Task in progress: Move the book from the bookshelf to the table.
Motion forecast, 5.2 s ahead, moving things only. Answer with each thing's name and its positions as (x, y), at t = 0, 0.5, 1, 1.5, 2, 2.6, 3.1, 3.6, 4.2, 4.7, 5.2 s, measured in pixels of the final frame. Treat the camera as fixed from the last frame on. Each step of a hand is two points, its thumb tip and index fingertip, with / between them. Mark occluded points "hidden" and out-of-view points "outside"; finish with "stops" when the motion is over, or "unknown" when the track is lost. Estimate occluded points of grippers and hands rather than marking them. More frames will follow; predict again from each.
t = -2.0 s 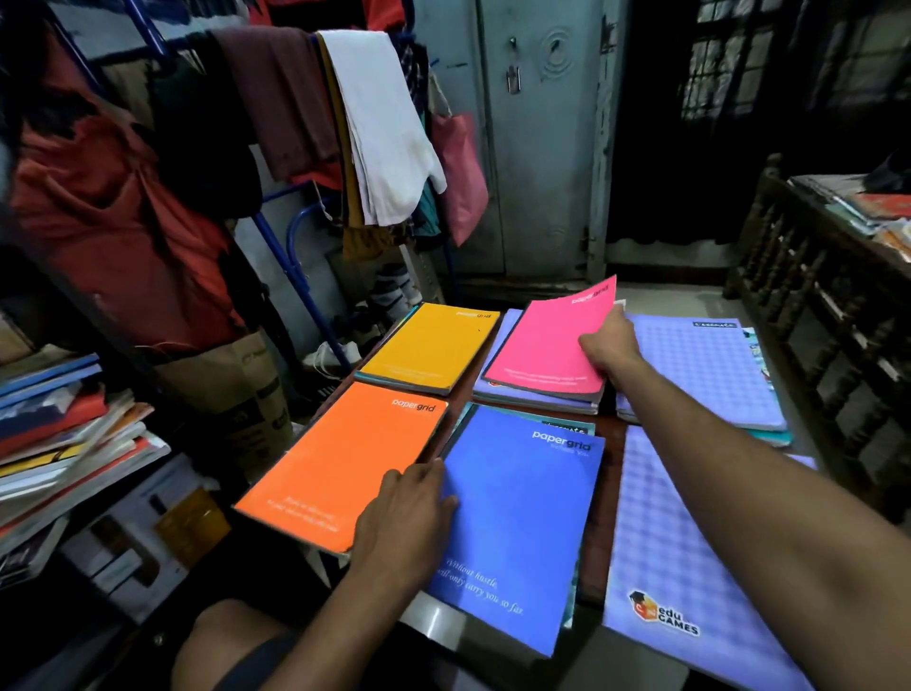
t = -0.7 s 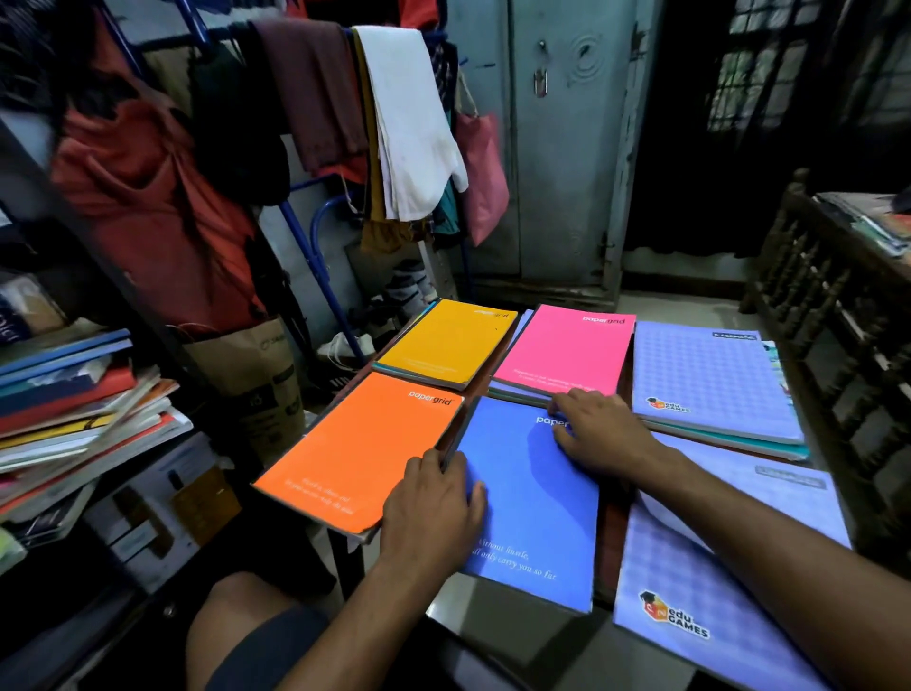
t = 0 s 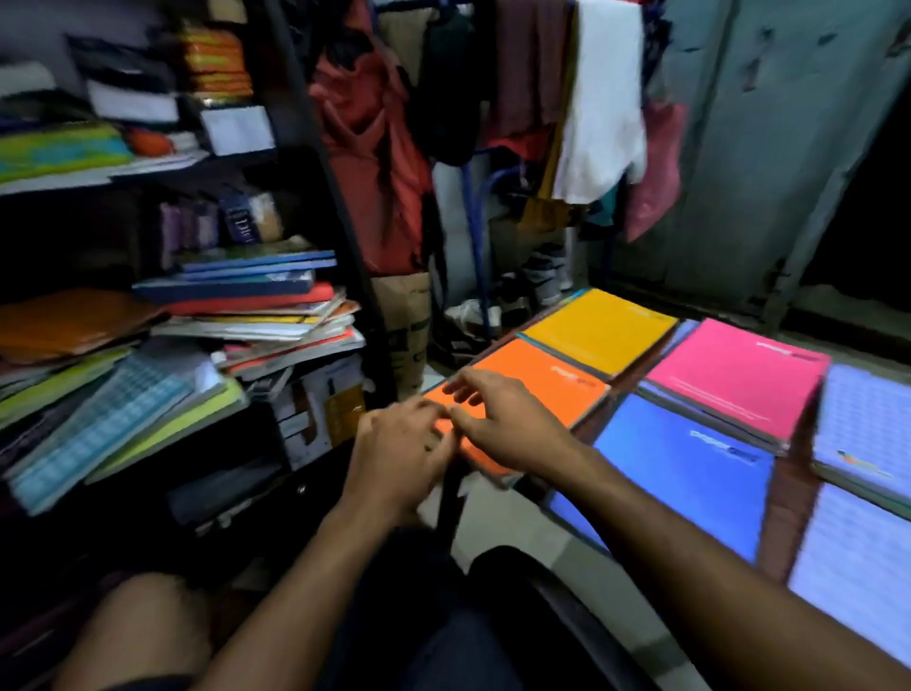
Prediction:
tan book with Hindi title: hidden outside outside outside outside outside outside outside (336, 516) (357, 537) (400, 516)
teal papergrid notebook: hidden hidden hidden hidden hidden hidden outside outside (186, 526) (207, 563) (220, 552)
left hand: (454, 428)/(452, 416) (86, 494)/(15, 447) (48, 519)/(18, 474) outside outside outside outside outside (244, 505)/(272, 498) (252, 541)/(286, 529) (254, 542)/(267, 521)
right hand: (447, 406)/(444, 393) (162, 484)/(169, 444) (29, 530)/(40, 498) outside outside outside outside outside (358, 478)/(349, 464) (384, 482)/(379, 453) (423, 463)/(422, 440)

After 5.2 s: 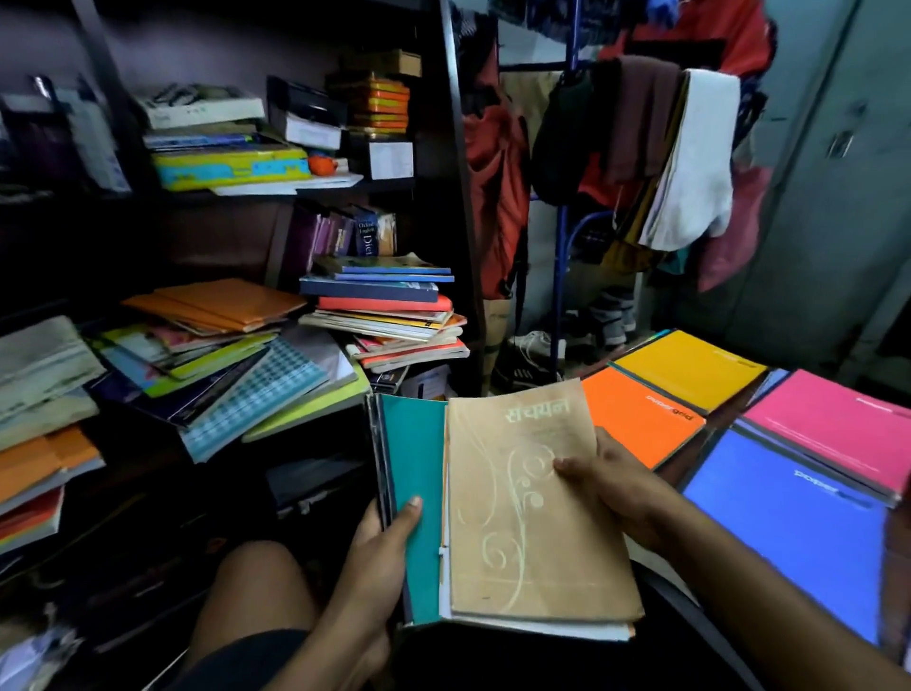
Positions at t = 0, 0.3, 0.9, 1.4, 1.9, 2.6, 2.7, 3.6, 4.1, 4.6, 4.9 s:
tan book with Hindi title: (534, 506) (615, 429) (619, 415) (664, 413) stops
teal papergrid notebook: (416, 499) (462, 501) (481, 493) (509, 463) (788, 414) (771, 359) (746, 359) outside stops
coral red papergrid notebook: hidden hidden hidden hidden (606, 412) (635, 399) (637, 402) outside outside outside outside
amber papergrid notebook with black spine: hidden hidden hidden hidden hidden hidden hidden (799, 534) (801, 527) (785, 504) (780, 500)
left hand: (420, 502)/(425, 488) (411, 496)/(418, 483) (417, 492)/(425, 472) (441, 464)/(457, 453) (598, 406)/(608, 408) (571, 385)/(568, 384) (570, 386)/(568, 385) (843, 445)/(857, 460) (766, 472)/(768, 468) (751, 458)/(756, 450) (722, 447)/(735, 446)
right hand: (557, 460)/(555, 440) (652, 419)/(661, 412) (661, 421)/(704, 418) (560, 413)/(545, 421) (711, 407)/(708, 402) (765, 373)/(759, 366) (742, 371)/(741, 370) outside outside outside outside

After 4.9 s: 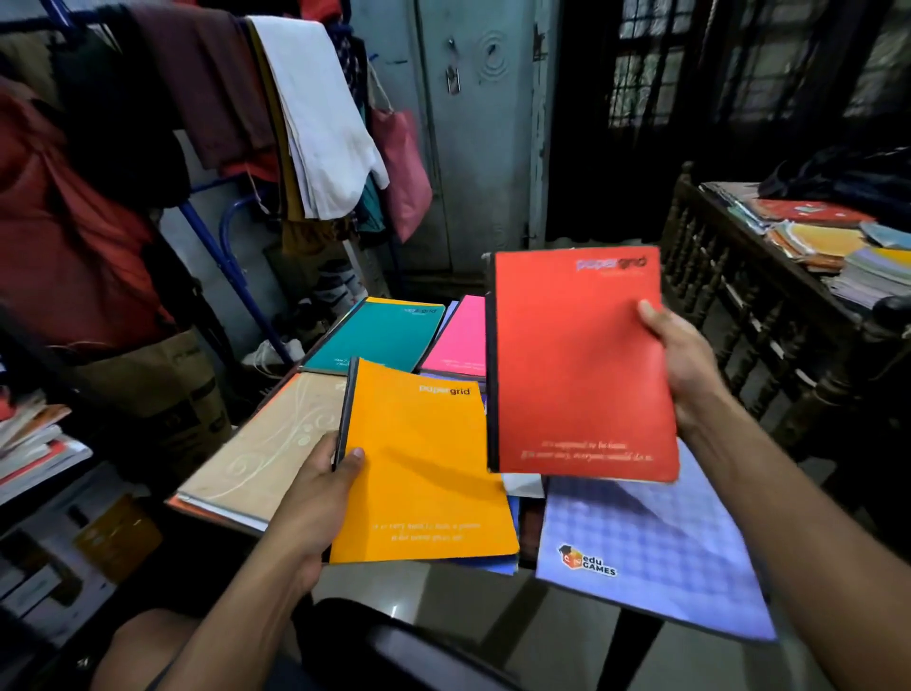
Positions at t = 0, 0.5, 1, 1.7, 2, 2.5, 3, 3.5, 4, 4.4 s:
coral red papergrid notebook: (581, 363) (627, 394) (544, 480) (632, 388) (622, 350) (615, 354) stops
amber papergrid notebook with black spine: (424, 463) (413, 441) (406, 429) (443, 466) (448, 470) (420, 459) (420, 443) (430, 466) (441, 471) (454, 506)
white paper with round blue picture: (522, 484) (509, 429) (490, 333) (521, 449) (523, 447) (517, 450) (476, 442) hidden hidden hidden
left hand: (361, 441)/(374, 432) (346, 425)/(356, 401) (363, 416)/(362, 390) (394, 445)/(385, 409) (418, 439)/(395, 370) (505, 457)/(484, 457) (462, 419)/(444, 427) (524, 520)/(488, 443) (507, 501)/(479, 437) (469, 475)/(444, 425)
right hand: (631, 309)/(616, 305) (663, 343)/(648, 333) (550, 379)/(525, 377) (659, 330)/(643, 320) (658, 320)/(649, 320) (535, 429)/(552, 411) (495, 416)/(500, 399) (566, 463)/(568, 439) (604, 426)/(601, 402) (593, 403)/(586, 374)

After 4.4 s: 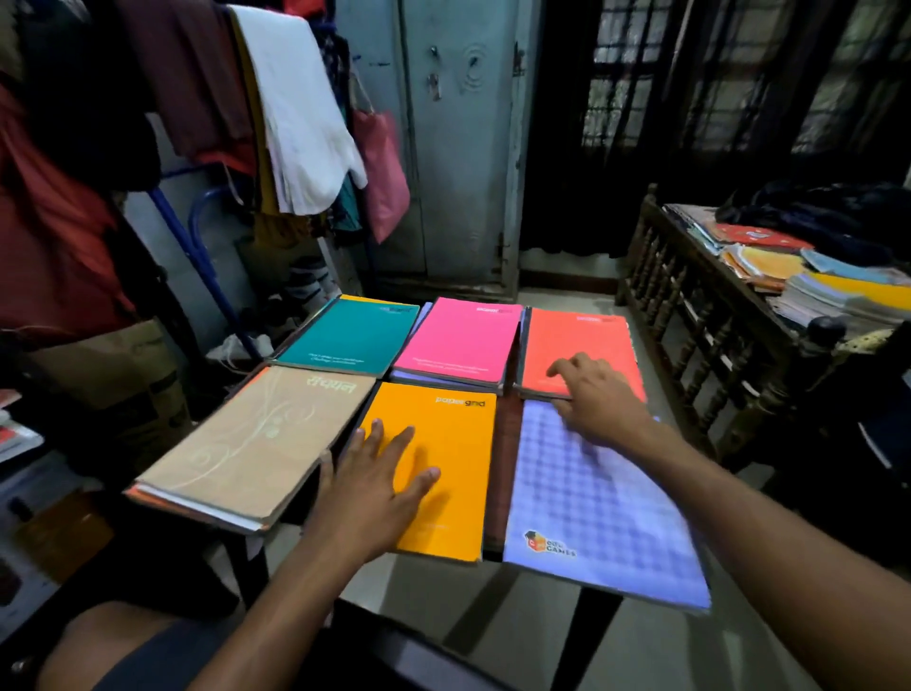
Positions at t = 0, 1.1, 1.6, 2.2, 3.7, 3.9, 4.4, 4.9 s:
blue-green hardcover diary: hidden outside outside outside (320, 386) (297, 416) stops
red adani diary with ribbon: hidden outside outside outside (399, 428) (410, 431) (414, 442) (415, 439)
left hand: (435, 466)/(412, 419) outside outside outside (179, 465)/(253, 407) (219, 511)/(266, 475) (217, 489)/(262, 453) (247, 490)/(223, 433)
right hand: (555, 402)/(549, 374) outside outside outside (423, 403)/(421, 413) (434, 421)/(441, 420) (417, 455)/(444, 421) (376, 450)/(385, 415)

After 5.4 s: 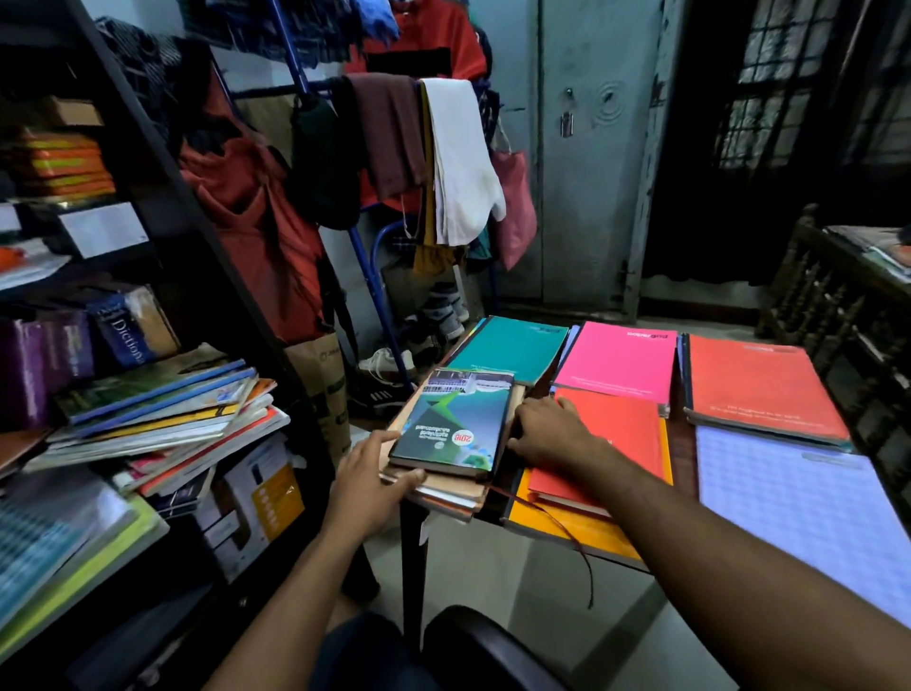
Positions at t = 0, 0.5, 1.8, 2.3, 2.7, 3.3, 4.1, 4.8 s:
tan book with Hindi title: (448, 482) (444, 485) (311, 448) stops
maroon business diary: (17, 373) (17, 373) (17, 373) (17, 373) (17, 373) outside outside (540, 338)
purple and white LIC book: (43, 363) (43, 363) (43, 363) (43, 363) (41, 356) (22, 367) (202, 478) (457, 367)
left hand: (418, 471)/(398, 434) (411, 479)/(388, 441) outside outside (9, 428)/outside outside outside (458, 369)/(439, 336)
right hand: (511, 438)/(520, 429) (507, 434)/(518, 423) outside outside outside/(56, 339) outside (134, 468)/(78, 458) (567, 351)/(574, 341)

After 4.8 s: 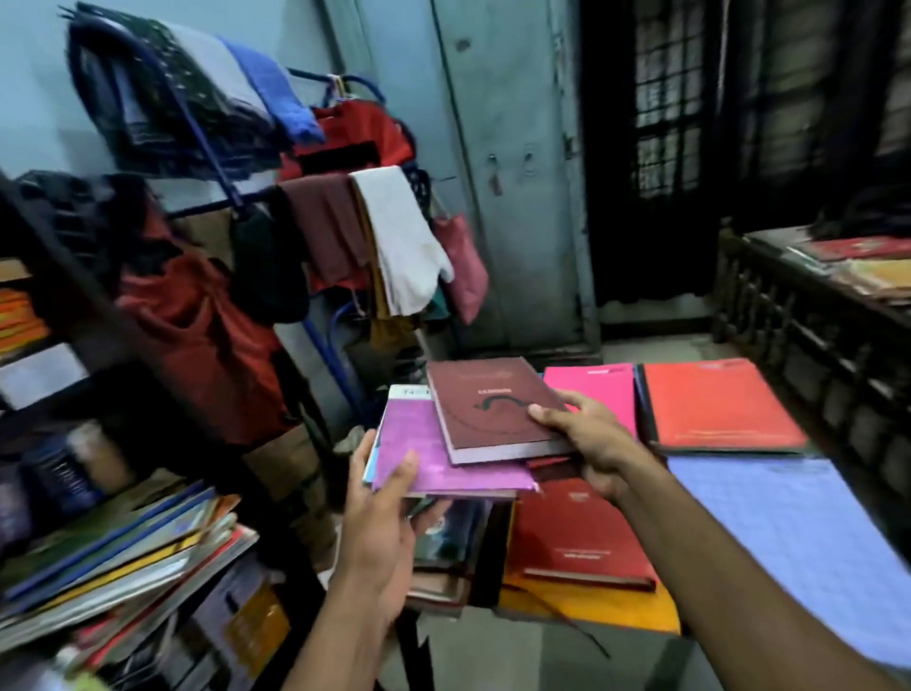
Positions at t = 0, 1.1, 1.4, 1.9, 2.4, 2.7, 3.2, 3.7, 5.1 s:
maroon business diary: (495, 406) (583, 388) (580, 390) (586, 392) hidden hidden hidden hidden hidden
purple and white LIC book: (424, 445) (470, 410) (470, 411) (481, 402) (481, 402) hidden hidden hidden hidden
left hand: (417, 458)/(394, 426) (512, 414)/(496, 389) (521, 422)/(514, 401) (411, 444)/(410, 421) outside outside outside unknown
right hand: (524, 413)/(530, 401) (603, 412)/(592, 388) (599, 413)/(587, 391) (473, 446)/(468, 424) outside outside outside outside outside

